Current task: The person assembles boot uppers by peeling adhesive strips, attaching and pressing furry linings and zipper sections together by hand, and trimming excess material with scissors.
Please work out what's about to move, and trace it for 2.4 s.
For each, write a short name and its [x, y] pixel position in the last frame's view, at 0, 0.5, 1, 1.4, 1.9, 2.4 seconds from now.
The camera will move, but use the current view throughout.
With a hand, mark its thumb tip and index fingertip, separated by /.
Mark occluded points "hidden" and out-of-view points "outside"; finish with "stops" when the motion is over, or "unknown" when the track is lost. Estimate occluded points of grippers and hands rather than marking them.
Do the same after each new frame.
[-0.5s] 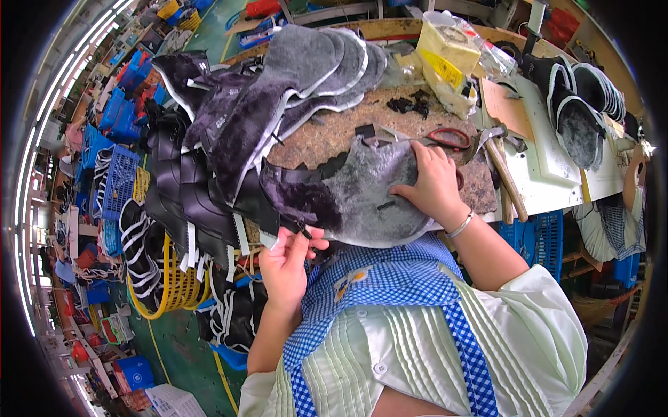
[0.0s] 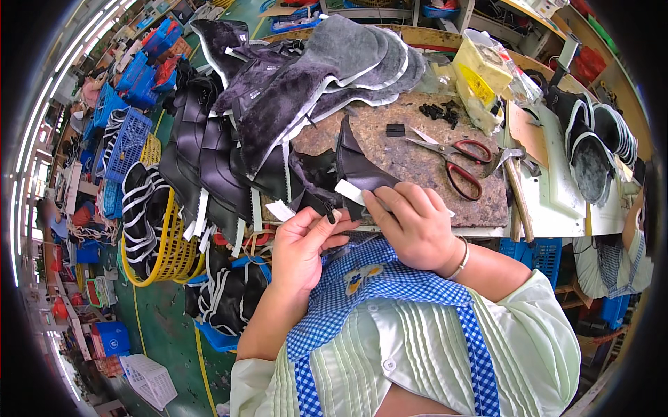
black fur-lined boot upper with zipper: [353, 179] [353, 179] [363, 166] [362, 169] [366, 171] [359, 193]
left hand: [330, 214]/[338, 216] [338, 212]/[343, 219] [341, 214]/[346, 206] [349, 213]/[347, 214] [352, 208]/[348, 212] [360, 227]/[355, 222]
right hand: [392, 229]/[373, 196] [377, 251]/[367, 237] [365, 190]/[366, 192] [360, 201]/[359, 197] [364, 205]/[364, 199] [382, 219]/[378, 208]

